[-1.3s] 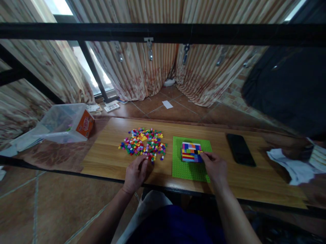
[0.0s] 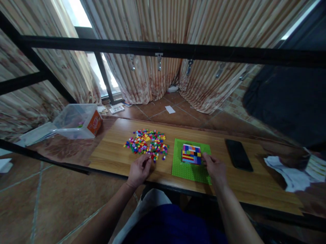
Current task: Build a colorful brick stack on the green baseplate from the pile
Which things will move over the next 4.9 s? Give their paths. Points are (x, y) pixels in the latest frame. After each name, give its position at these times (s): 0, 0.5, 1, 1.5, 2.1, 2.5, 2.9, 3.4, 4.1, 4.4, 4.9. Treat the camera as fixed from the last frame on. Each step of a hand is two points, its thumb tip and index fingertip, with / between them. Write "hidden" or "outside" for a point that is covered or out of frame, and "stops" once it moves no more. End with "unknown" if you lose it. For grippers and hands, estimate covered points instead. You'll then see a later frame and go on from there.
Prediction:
left hand: (150, 161)/(152, 157) (154, 162)/(154, 158) (140, 154)/(142, 149) (145, 142)/(148, 137) (144, 143)/(150, 140) (144, 132)/(148, 131) (147, 134)/(149, 136) (166, 147)/(170, 148) (146, 147)/(148, 145) (132, 149)/(136, 145) (136, 145)/(138, 145)
right hand: (204, 153)/(201, 157) (204, 159)/(203, 160) stops

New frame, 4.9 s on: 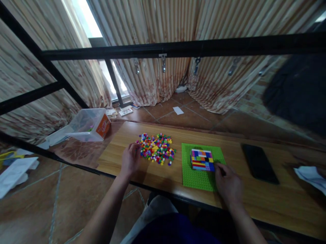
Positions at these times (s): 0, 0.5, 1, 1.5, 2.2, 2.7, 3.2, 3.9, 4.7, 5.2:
purple brick: (138, 143) (190, 157) (194, 157) stops
left hand: (141, 149)/(143, 149) (190, 160)/(193, 161) (193, 160)/(195, 157) (194, 158)/(194, 156) (195, 155)/(193, 156) (192, 153)/(192, 156) (166, 171)/(167, 171) (151, 153)/(154, 150) (151, 150)/(154, 147) (152, 149)/(154, 148)

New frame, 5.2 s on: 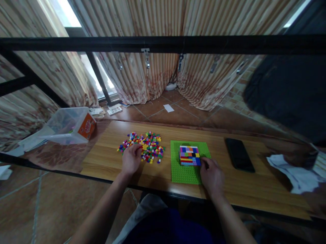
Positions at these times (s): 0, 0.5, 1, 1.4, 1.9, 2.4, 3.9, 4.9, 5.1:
red brick: (141, 147) (175, 158) (186, 157) hidden hidden hidden hidden hidden hidden
left hand: (140, 148)/(143, 148) (174, 159)/(176, 159) (186, 158)/(188, 159) (186, 158)/(186, 159) (187, 157)/(187, 159) (187, 162)/(188, 160) (146, 152)/(148, 152) (196, 159)/(196, 160) (195, 159)/(195, 161)

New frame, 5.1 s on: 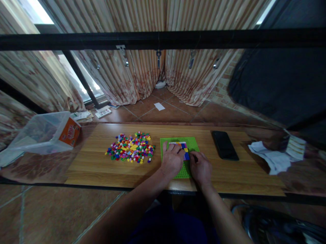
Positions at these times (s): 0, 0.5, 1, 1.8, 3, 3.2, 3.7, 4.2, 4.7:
light green brick: hidden hidden hidden hidden (138, 160) (151, 162) (170, 154) (172, 153) (173, 152)
left hand: (184, 155)/(184, 156) (183, 158)/(184, 154) (177, 176)/(180, 166) (129, 166)/(131, 163) (137, 163)/(140, 161) (151, 164)/(152, 162) (169, 155)/(172, 155) (172, 154)/(174, 155) (172, 154)/(173, 154)

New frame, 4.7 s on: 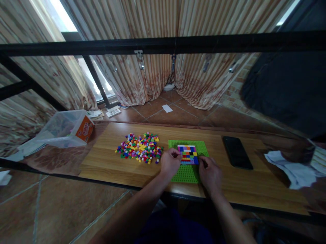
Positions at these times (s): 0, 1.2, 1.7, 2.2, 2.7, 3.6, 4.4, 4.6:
left hand: (180, 156)/(181, 156) (185, 167)/(181, 154) (182, 165)/(185, 155) (188, 171)/(191, 162) (166, 156)/(168, 152) (153, 143)/(153, 142) (156, 141)/(157, 141) (167, 148)/(168, 150)

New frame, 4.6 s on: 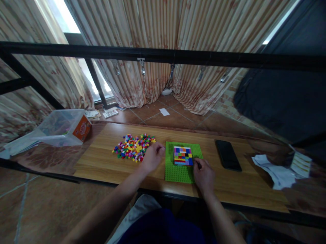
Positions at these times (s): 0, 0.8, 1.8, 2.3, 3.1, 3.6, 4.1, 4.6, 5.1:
small orange brick: hidden hidden hidden hidden hidden hidden (145, 167) (155, 170) (154, 164)
left hand: (164, 149)/(165, 151) (182, 163)/(180, 170) (121, 153)/(121, 153) (123, 155)/(123, 154) (123, 155)/(125, 156) (124, 155)/(126, 157) (143, 169)/(146, 168) (155, 174)/(158, 176) (150, 167)/(152, 167)
right hand: (195, 162)/(193, 160) (190, 168)/(188, 165) (190, 158)/(192, 156) (188, 158)/(191, 156) (160, 159)/(158, 158) (152, 153)/(149, 154) (148, 169)/(144, 170) (158, 172)/(154, 170) (157, 164)/(154, 162)

